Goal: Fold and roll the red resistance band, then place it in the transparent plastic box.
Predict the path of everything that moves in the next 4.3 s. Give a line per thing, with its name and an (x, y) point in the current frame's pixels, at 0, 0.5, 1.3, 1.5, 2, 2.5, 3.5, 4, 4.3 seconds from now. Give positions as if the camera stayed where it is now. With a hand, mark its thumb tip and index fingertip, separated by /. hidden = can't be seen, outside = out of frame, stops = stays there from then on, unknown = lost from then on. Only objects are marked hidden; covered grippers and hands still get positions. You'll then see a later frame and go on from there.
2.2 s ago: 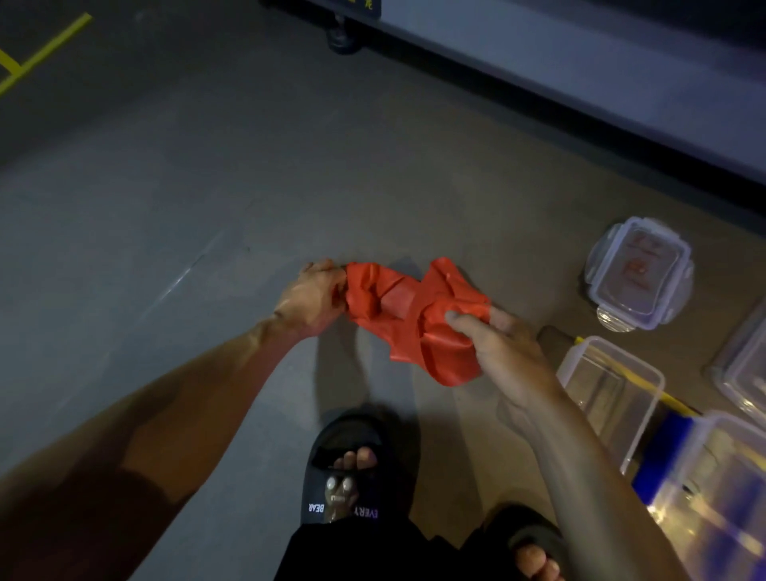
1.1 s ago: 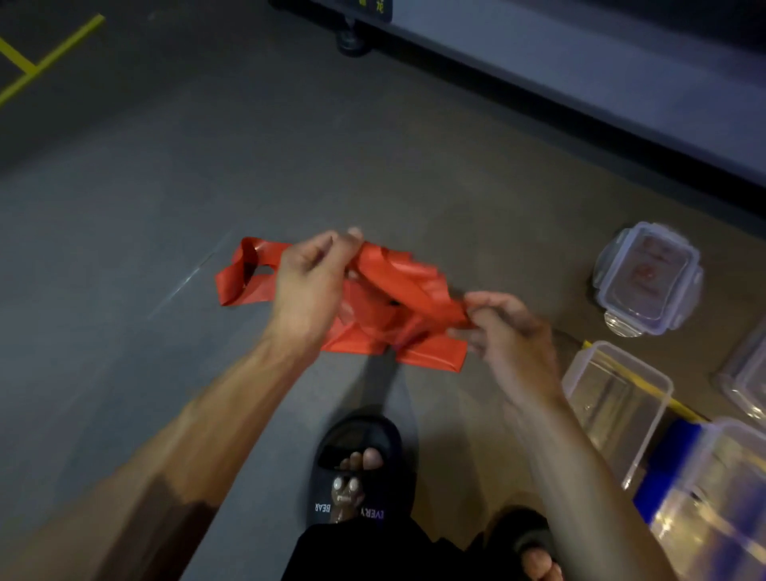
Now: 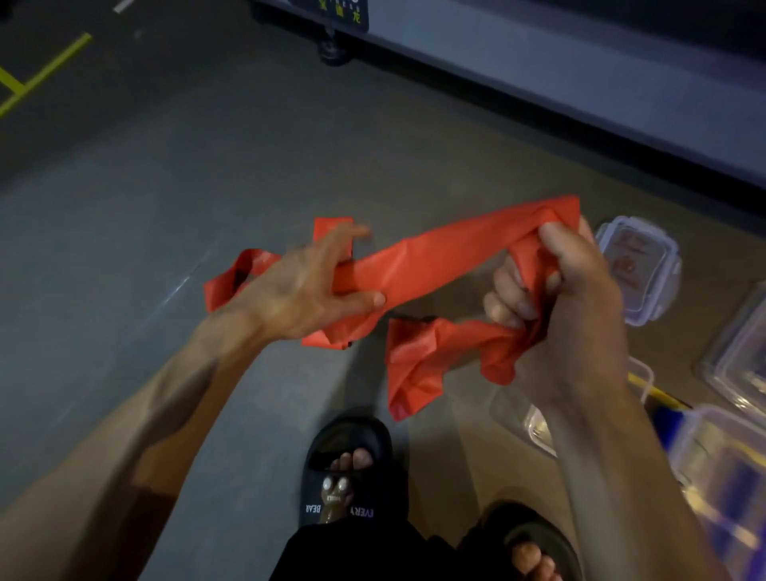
red resistance band: (413, 270) (390, 311) (393, 314) (385, 290) (436, 316) hidden hidden hidden hidden
left hand: (381, 297)/(368, 243) (419, 421)/(416, 359) (386, 288)/(423, 290) (346, 239)/(377, 254) (358, 274)/(363, 215) unknown
right hand: (532, 232)/(553, 256) (434, 266)/(426, 237) (482, 314)/(425, 322) (435, 356)/(422, 350) (518, 257)/(485, 250) unknown

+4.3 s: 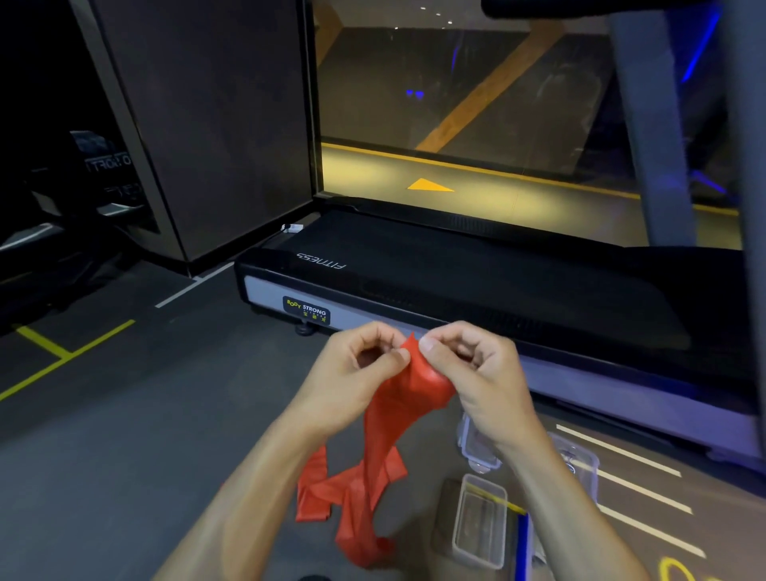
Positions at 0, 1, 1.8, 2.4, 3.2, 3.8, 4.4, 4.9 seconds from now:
red resistance band: (377, 455) (379, 453) (374, 455) (376, 457) (367, 427) (381, 417) (397, 454) (391, 447)
left hand: (407, 353)/(409, 357) (406, 355)/(409, 328) (398, 359)/(397, 347) (378, 323)/(377, 331) (338, 303)/(341, 311) (324, 296)/(326, 303) (418, 365)/(414, 311) (410, 346)/(415, 335)
right hand: (421, 344)/(420, 348) (420, 336)/(423, 353) (419, 338)/(411, 349) (416, 336)/(413, 350) (398, 359)/(397, 358) (397, 347)/(425, 382) (445, 319)/(434, 326) (407, 320)/(385, 338)

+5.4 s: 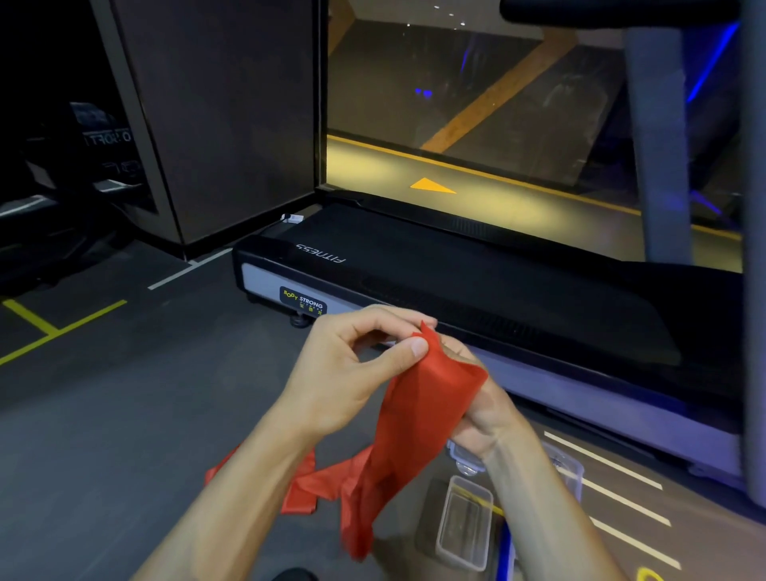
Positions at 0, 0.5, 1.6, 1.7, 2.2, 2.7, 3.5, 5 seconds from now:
red resistance band: (393, 449) (387, 439) (379, 457) (378, 457) (379, 456) (383, 455) (383, 453) (359, 440)
left hand: (419, 346)/(419, 345) (404, 334)/(404, 333) (411, 344)/(405, 314) (411, 343)/(403, 308) (407, 342)/(408, 318) (411, 347)/(412, 322) (407, 333)/(407, 339) (399, 321)/(395, 333)
right hand: (422, 338)/(409, 350) (446, 300)/(407, 315) (423, 337)/(433, 338) (423, 337)/(432, 340) (425, 331)/(435, 339) (429, 326)/(439, 340) (420, 329)/(431, 342) (409, 332)/(404, 331)

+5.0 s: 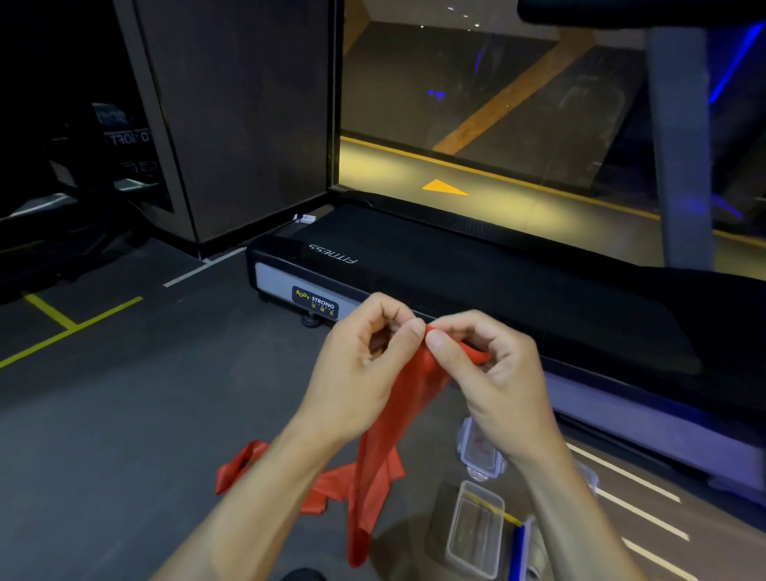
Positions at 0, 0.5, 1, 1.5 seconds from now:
red resistance band: (378, 443) (403, 447) (385, 430) (397, 447)
left hand: (420, 324)/(415, 336) (427, 338)/(431, 334) (395, 304)/(398, 317) (430, 341)/(428, 352)
right hand: (429, 335)/(424, 333) (441, 330)/(444, 346) (458, 325)/(454, 332) (454, 328)/(427, 315)

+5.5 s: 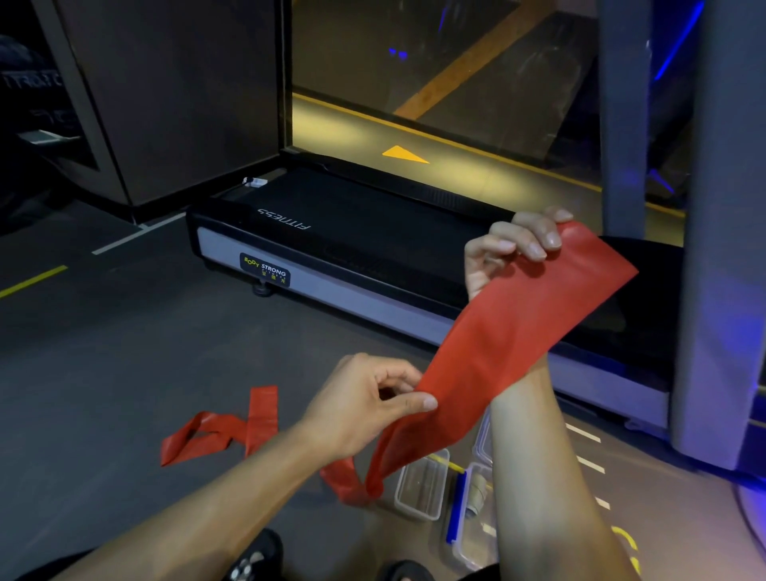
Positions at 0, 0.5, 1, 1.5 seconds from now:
red resistance band: (455, 383) (414, 404) (336, 397) (309, 420)
left hand: (440, 405)/(436, 401) (405, 381)/(405, 394) (360, 359)/(350, 365) (362, 358)/(357, 369)

